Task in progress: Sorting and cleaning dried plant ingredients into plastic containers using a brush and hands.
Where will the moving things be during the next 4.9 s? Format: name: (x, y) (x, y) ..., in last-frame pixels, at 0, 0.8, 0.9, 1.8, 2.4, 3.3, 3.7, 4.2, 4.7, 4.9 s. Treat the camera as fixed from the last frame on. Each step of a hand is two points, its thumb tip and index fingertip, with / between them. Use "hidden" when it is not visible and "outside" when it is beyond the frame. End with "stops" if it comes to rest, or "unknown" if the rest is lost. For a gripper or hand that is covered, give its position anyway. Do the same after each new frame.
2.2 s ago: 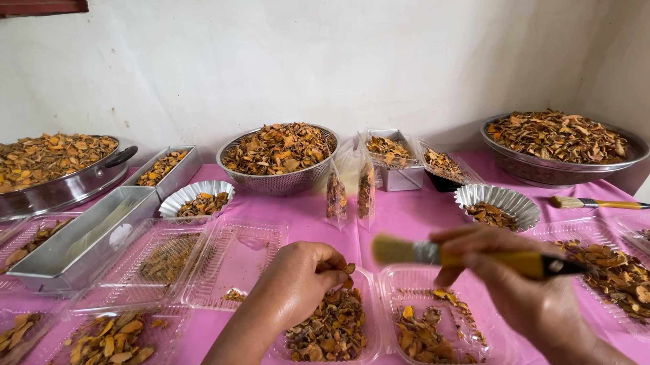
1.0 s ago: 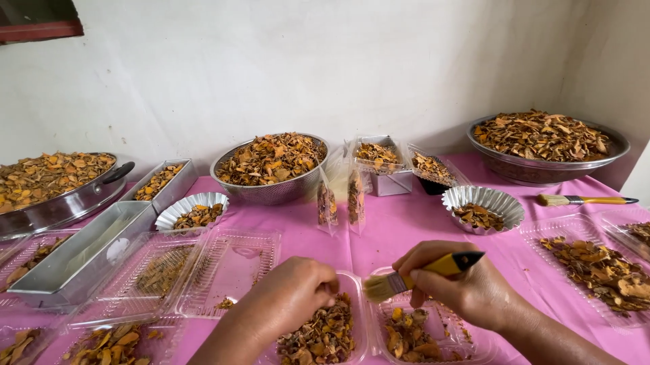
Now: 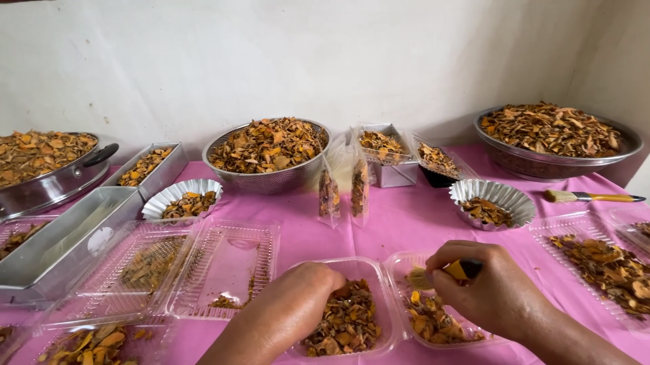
yellow-handled paintbrush: (447, 273) (446, 276) (445, 276) (444, 274) (428, 254) (434, 274) (420, 277) (408, 293) (428, 262) (413, 290)
left hand: (321, 306)/(342, 307) (332, 305)/(327, 316) (329, 313)/(335, 314) (324, 324)/(342, 303) (336, 340)/(335, 322) (335, 302)/(345, 285) (334, 304)/(343, 278) (333, 295)/(336, 266) (332, 289)/(334, 261) (331, 282)/(333, 260)
right hand: (440, 276)/(428, 281) (437, 279)/(423, 282) (436, 279)/(422, 283) (429, 278)/(418, 279) (413, 257)/(400, 256) (415, 278)/(394, 274) (406, 280)/(389, 279) (401, 290)/(385, 287) (418, 263)/(400, 259) (406, 283)/(390, 281)

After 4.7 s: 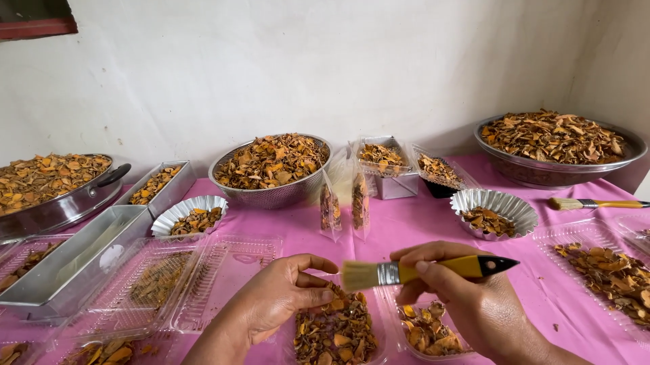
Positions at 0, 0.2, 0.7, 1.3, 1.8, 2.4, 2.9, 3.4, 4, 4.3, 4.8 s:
yellow-handled paintbrush: (427, 271) (413, 299) (422, 271) (411, 285) (465, 218) (465, 219) (456, 227) (437, 253) (415, 292) (414, 298) (404, 301)
dried orange-brown plant slice: (334, 291) (333, 288) (336, 288) (369, 289) (400, 290) hidden hidden hidden hidden hidden hidden
dried orange-brown plant slice: hidden hidden hidden hidden hidden hidden hidden (326, 315) (335, 301) (335, 297) (334, 295)
left hand: (334, 299)/(337, 271) (333, 292)/(335, 270) (336, 298)/(339, 276) (342, 293)/(340, 273) (398, 293)/(397, 278) (366, 298)/(405, 296) (353, 326)/(356, 331) (326, 322)/(332, 313) (337, 307)/(341, 298) (336, 302)/(339, 294) (334, 292)/(335, 287)
right hand: (416, 271)/(399, 268) (406, 291)/(390, 290) (410, 280)/(392, 278) (403, 284)/(389, 284) (457, 212)/(450, 213) (455, 213)/(446, 213) (446, 223)/(435, 220) (429, 250)/(418, 249) (405, 284)/(391, 286) (400, 293)/(389, 295) (392, 309)/(374, 310)

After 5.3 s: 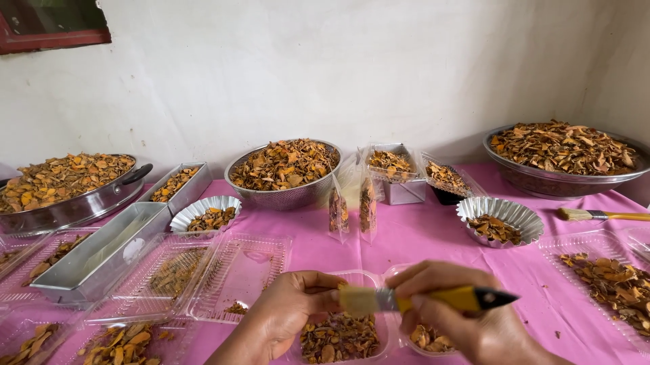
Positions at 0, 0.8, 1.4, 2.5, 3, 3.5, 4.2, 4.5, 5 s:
yellow-handled paintbrush: (425, 300) (433, 274) (429, 277) (468, 227) (459, 235) (427, 274) (410, 306) (406, 314) (417, 303)
dried orange-brown plant slice: hidden hidden hidden hidden hidden (323, 300) (329, 299) (330, 295) (338, 297)
left hand: (345, 296)/(347, 285) (337, 296)/(342, 285) (339, 295)/(341, 285) (353, 319)/(364, 323) (357, 345)/(370, 345) (330, 311)/(339, 300) (332, 308)/(341, 296) (336, 305)/(342, 294) (340, 305)/(344, 289)
right hand: (415, 303)/(393, 303) (423, 271)/(414, 272) (424, 272)/(410, 276) (457, 222)/(444, 220) (448, 231)/(435, 229) (421, 272)/(407, 271) (398, 302)/(385, 302) (396, 313)/(383, 315) (405, 302)/(391, 304)

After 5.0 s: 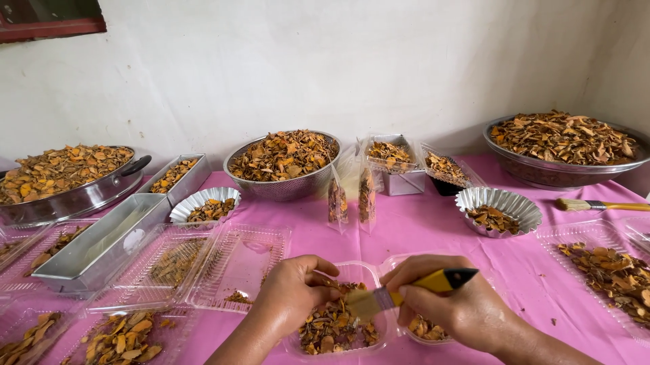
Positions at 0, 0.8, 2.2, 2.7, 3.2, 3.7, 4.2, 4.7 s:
yellow-handled paintbrush: (411, 291) (415, 268) (410, 283) (465, 212) (468, 211) (456, 219) (449, 227) (446, 227)
dried orange-brown plant slice: (334, 286) (329, 274) (330, 276) (354, 266) hidden hidden hidden hidden
left hand: (336, 294)/(340, 278) (333, 279)/(331, 265) (339, 283)/(336, 264) (361, 277)/(363, 260) (428, 300)/(446, 299) (324, 336)/(350, 320) (330, 323)/(335, 328) (342, 321)/(337, 331)
right hand: (399, 290)/(385, 291) (401, 273)/(384, 266) (398, 279)/(381, 274) (453, 210)/(445, 209) (458, 206)/(447, 206) (446, 216)/(434, 214) (440, 223)/(427, 222) (437, 223)/(426, 222)

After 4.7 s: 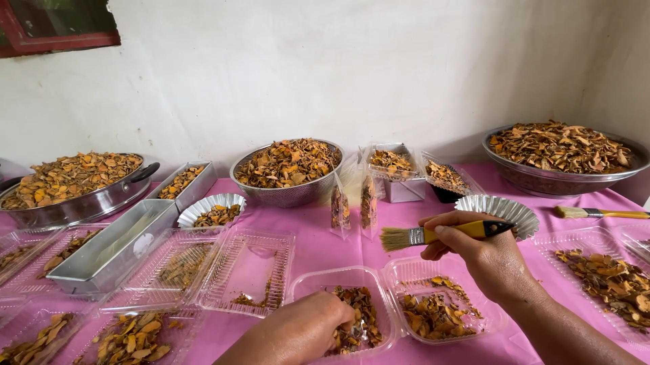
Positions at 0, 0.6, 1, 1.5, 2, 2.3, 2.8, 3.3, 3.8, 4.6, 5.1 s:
yellow-handled paintbrush: (447, 233) (433, 252) (413, 279) (407, 292) (419, 275) (420, 280) (420, 278) (428, 255) (414, 278) (439, 242) (465, 222)
dried orange-brown plant slice: hidden (332, 305) (337, 284) (338, 282) (338, 282) (340, 282) (345, 293) (347, 295) (347, 299) (344, 289) hidden
left hand: (346, 323)/(341, 333) (329, 308)/(338, 295) (337, 289)/(337, 275) (331, 284)/(330, 272) (330, 283)/(330, 270) (335, 286)/(329, 261) (343, 304)/(320, 228) (345, 300)/(333, 237) (337, 305)/(339, 253) (337, 295)/(351, 259) (417, 302)/(451, 295)
right hand: (438, 230)/(428, 229) (424, 249)/(411, 248) (401, 278)/(386, 278) (401, 291)/(385, 290) (405, 277)/(391, 275) (410, 282)/(395, 279) (409, 277)/(395, 276) (419, 258)/(411, 259) (416, 268)/(404, 272) (436, 240)/(424, 242) (454, 214)/(445, 215)

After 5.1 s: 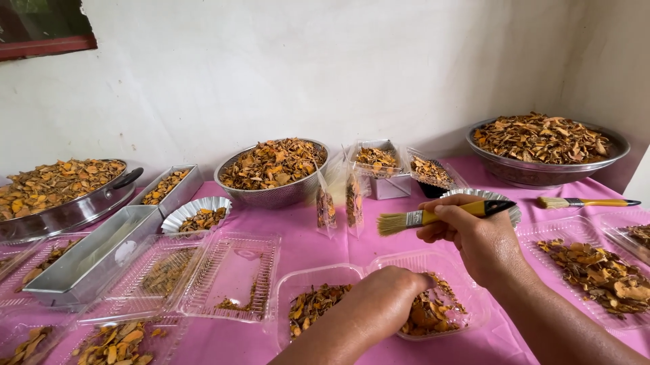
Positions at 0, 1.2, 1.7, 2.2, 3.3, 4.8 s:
yellow-handled paintbrush: (446, 215) (433, 226) (431, 228) (429, 231) (396, 267) (392, 275)
left hand: (401, 297)/(435, 288) (313, 338)/(334, 305) (320, 320)/(315, 314) (316, 331)/(331, 330) (325, 303)/(325, 294) (330, 296)/(330, 284)
right hand: (436, 208)/(426, 209) (423, 223)/(412, 221) (419, 223)/(408, 222) (417, 228)/(406, 226) (389, 266)/(376, 267) (380, 277)/(367, 277)

